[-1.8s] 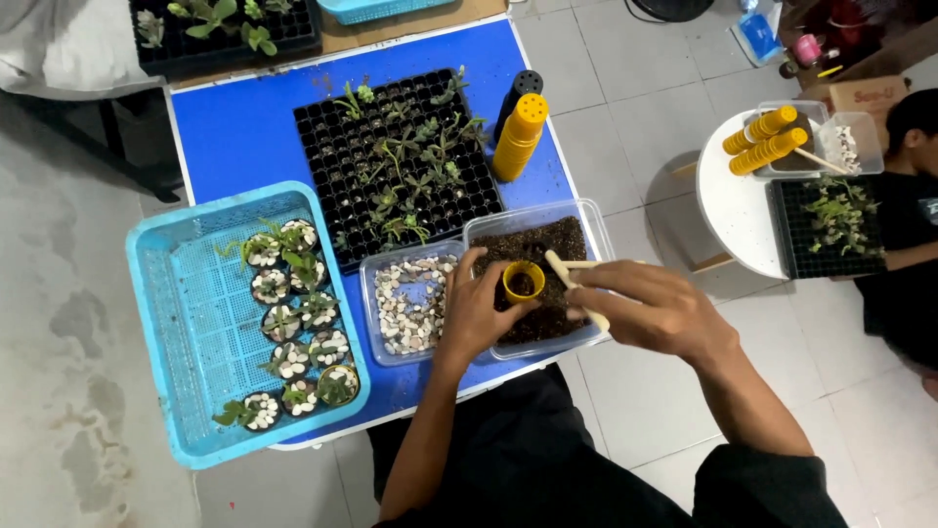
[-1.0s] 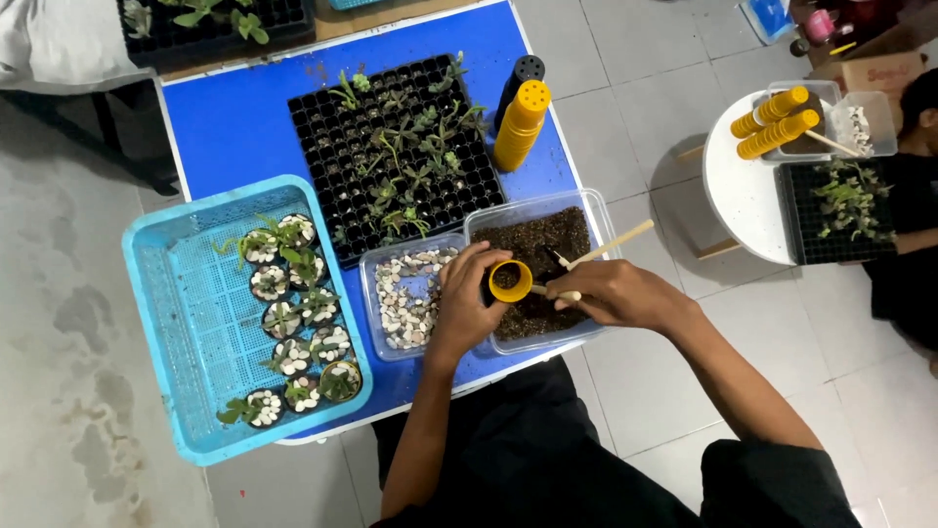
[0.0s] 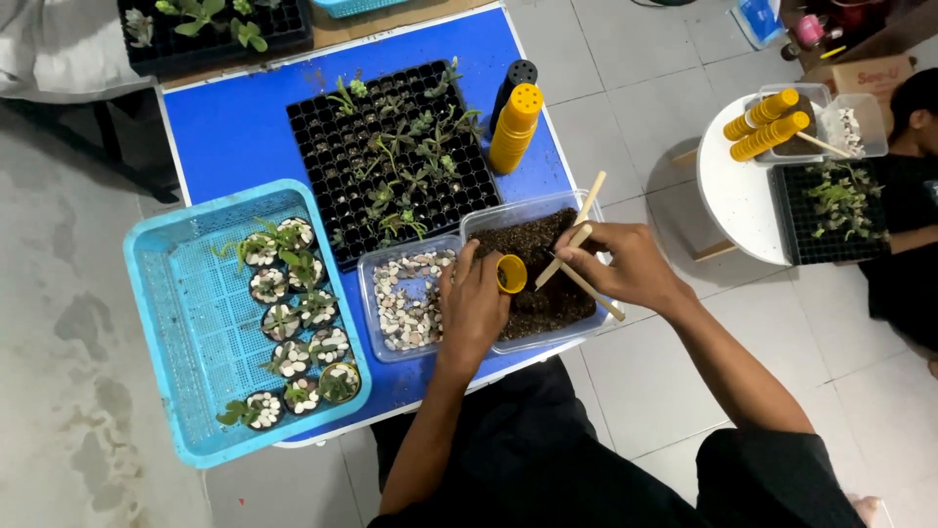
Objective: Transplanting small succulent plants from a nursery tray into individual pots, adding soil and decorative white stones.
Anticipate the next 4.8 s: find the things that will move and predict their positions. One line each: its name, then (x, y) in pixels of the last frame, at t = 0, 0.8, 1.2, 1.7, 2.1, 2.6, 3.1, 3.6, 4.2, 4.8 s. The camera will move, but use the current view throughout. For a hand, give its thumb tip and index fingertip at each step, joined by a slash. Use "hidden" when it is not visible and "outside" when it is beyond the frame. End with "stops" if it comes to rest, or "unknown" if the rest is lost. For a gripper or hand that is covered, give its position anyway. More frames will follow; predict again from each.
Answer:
mini shovel with wooden handle: (555, 264) (534, 304) (537, 300) (564, 262) (553, 288) (519, 258) (534, 317) (550, 286) (538, 292) (514, 248)
left hand: (504, 295)/(502, 259) (501, 288)/(485, 252) (507, 294)/(502, 258) (518, 306)/(504, 273) (535, 295)/(499, 259) (504, 291)/(510, 262) (504, 287)/(493, 257) (512, 296)/(501, 264) (536, 303)/(506, 269) (504, 292)/(506, 270)
right hand: (554, 251)/(555, 244) (523, 299)/(512, 300) (536, 295)/(532, 289) (565, 250)/(564, 241) (561, 316)/(556, 315) (524, 260)/(513, 261) (529, 314)/(518, 313) (548, 279)/(549, 270) (539, 313)/(531, 304) (515, 261)/(507, 254)

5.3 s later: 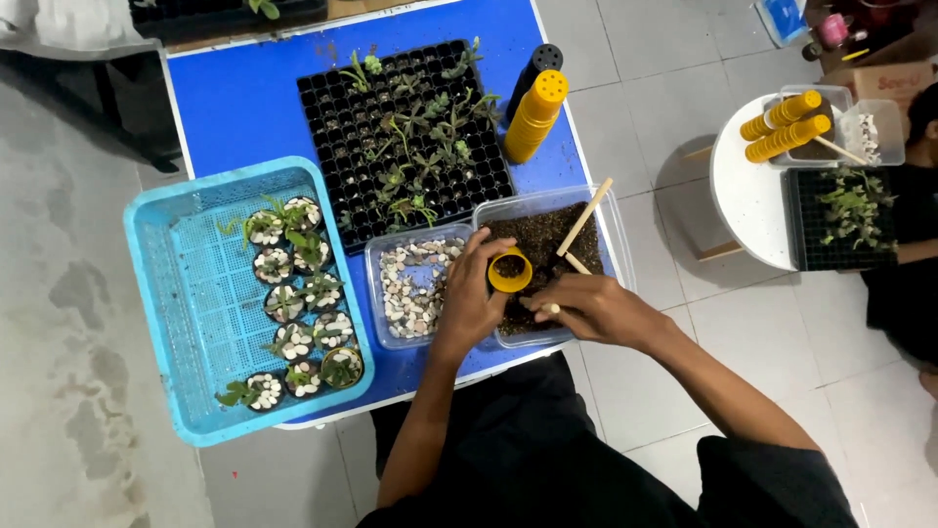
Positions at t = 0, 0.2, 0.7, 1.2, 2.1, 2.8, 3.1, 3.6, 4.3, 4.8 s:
small yellow pot: (509, 271) (513, 272) (522, 275) (528, 277) (507, 270) (516, 269) (518, 271) (520, 273) (513, 274) (507, 270)
mini shovel with wooden handle: (542, 311) (540, 302) (576, 273) (567, 283) (555, 268) (555, 283) (587, 262) (562, 269) (540, 249) (548, 318)
left hand: (502, 284)/(511, 255) (501, 288)/(512, 256) (514, 296)/(516, 259) (547, 303)/(519, 265) (529, 286)/(510, 252) (529, 288)/(505, 253) (531, 292)/(510, 256) (540, 297)/(513, 258) (507, 283)/(519, 251) (509, 281)/(505, 249)
right hand: (536, 306)/(524, 307) (534, 306)/(524, 302) (578, 266)/(576, 256) (573, 302)/(566, 296) (543, 272)/(534, 264) (554, 278)/(554, 268) (588, 253)/(589, 242) (563, 282)/(560, 278) (543, 257)/(535, 249) (544, 317)/(531, 312)

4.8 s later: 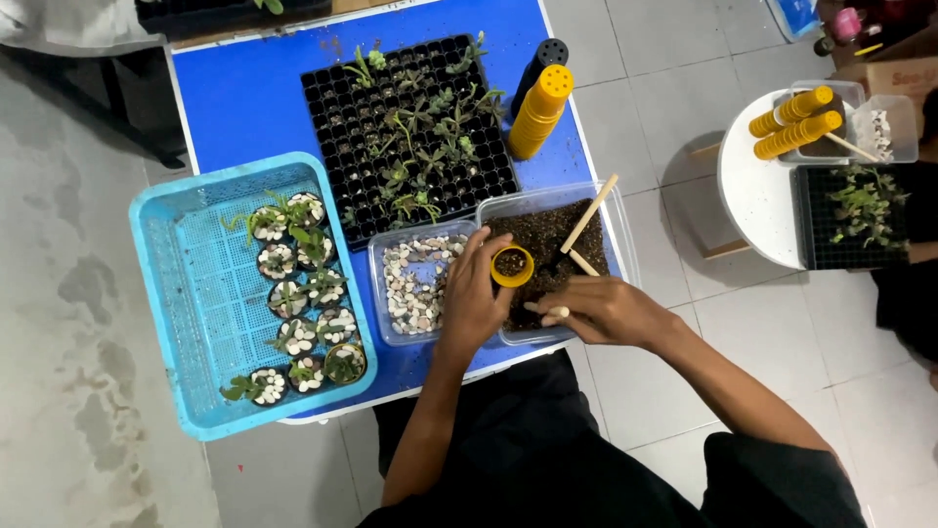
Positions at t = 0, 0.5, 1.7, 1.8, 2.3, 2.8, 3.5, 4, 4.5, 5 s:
mini shovel with wooden handle: (551, 315) (570, 277) (581, 252) (578, 245) (598, 193) stops
small succulent seedling: (469, 54) (469, 54) (469, 54) (469, 54) (469, 54) (470, 54) (472, 53) (531, 245) (539, 254) (534, 255)
left hand: (512, 277)/(508, 245) (522, 290)/(518, 253) (527, 283)/(515, 245) (525, 284)/(519, 245) (531, 283)/(525, 266) (527, 286)/(524, 263) (527, 288)/(502, 238) (532, 283)/(504, 233) (539, 280)/(511, 245) (535, 280)/(520, 263)
right hand: (547, 314)/(534, 309) (573, 267)/(573, 259) (580, 247)/(583, 230) (579, 233)/(581, 208) (553, 170)/(554, 132) (469, 69)/(464, 60) (472, 47)/(472, 43) (545, 231)/(536, 224) (542, 249)/(541, 245) (544, 251)/(544, 245)

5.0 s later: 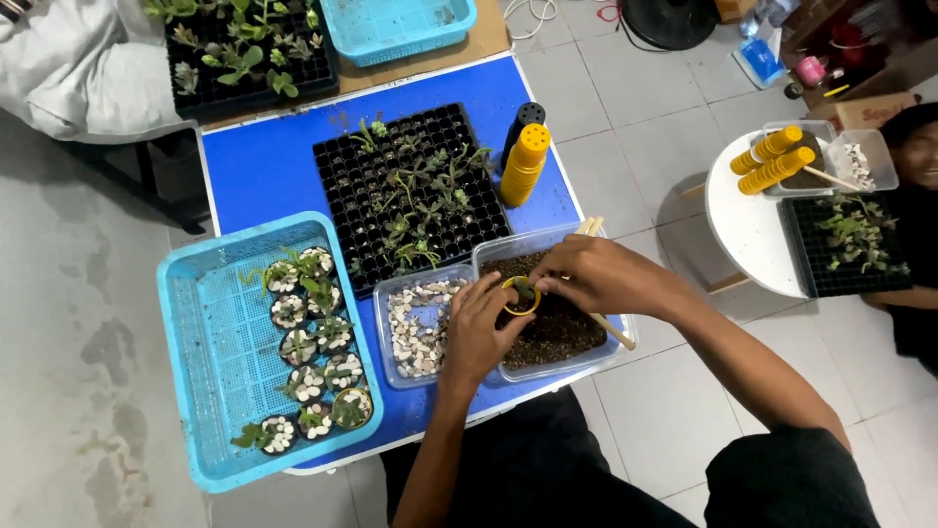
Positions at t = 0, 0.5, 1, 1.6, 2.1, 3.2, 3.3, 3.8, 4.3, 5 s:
right hand: (534, 288)/(535, 282) (525, 295)/(528, 283) (528, 312)/(511, 280) (526, 299)/(517, 286) (524, 302)/(523, 291) (525, 294)/(541, 287) (522, 293)/(538, 287) stops

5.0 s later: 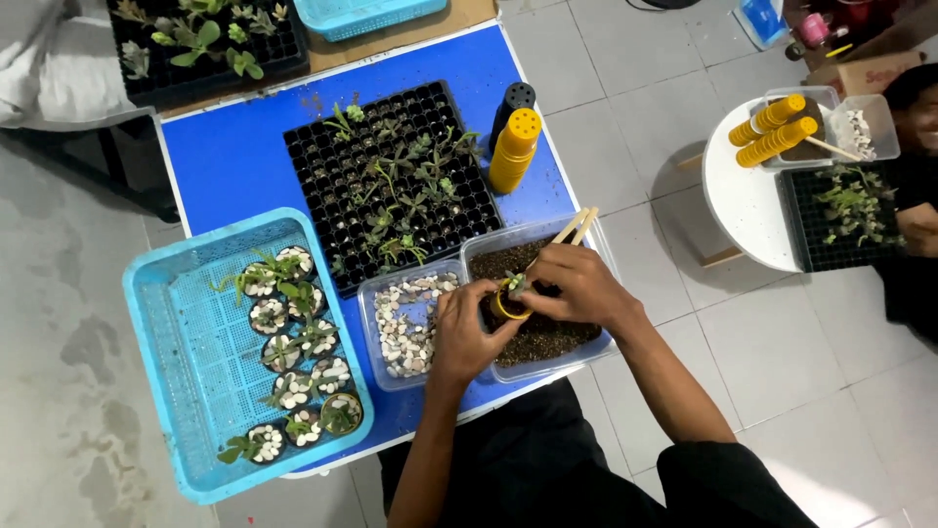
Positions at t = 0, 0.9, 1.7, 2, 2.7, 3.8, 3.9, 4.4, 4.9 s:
mini spade with wooden handle: (579, 233) (579, 233) (579, 233) (571, 267) (569, 281) (600, 284) (601, 285) (589, 300) (582, 310)
right hand: (514, 292)/(525, 285) (519, 289)/(516, 284) (556, 231)/(554, 227) (540, 274)/(550, 274) (536, 318)/(542, 313) (567, 290)/(578, 285) (568, 295)/(583, 287) (573, 308)/(580, 304) (536, 330)/(544, 328)

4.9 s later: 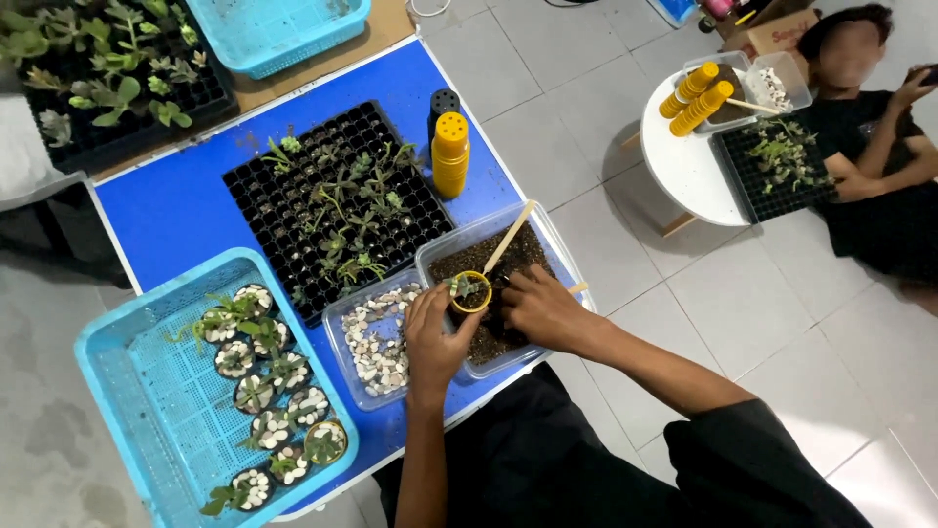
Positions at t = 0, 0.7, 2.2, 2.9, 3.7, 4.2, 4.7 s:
mini spade with wooden handle: (535, 290) (523, 289) (507, 299) (525, 261) (514, 279) (522, 287) (517, 271)
right hand: (503, 321)/(511, 317) (531, 312)/(540, 310) (509, 331)/(515, 328) (549, 268)/(555, 254) (526, 286)/(528, 283) (508, 321)/(513, 315) (487, 302)/(495, 294)

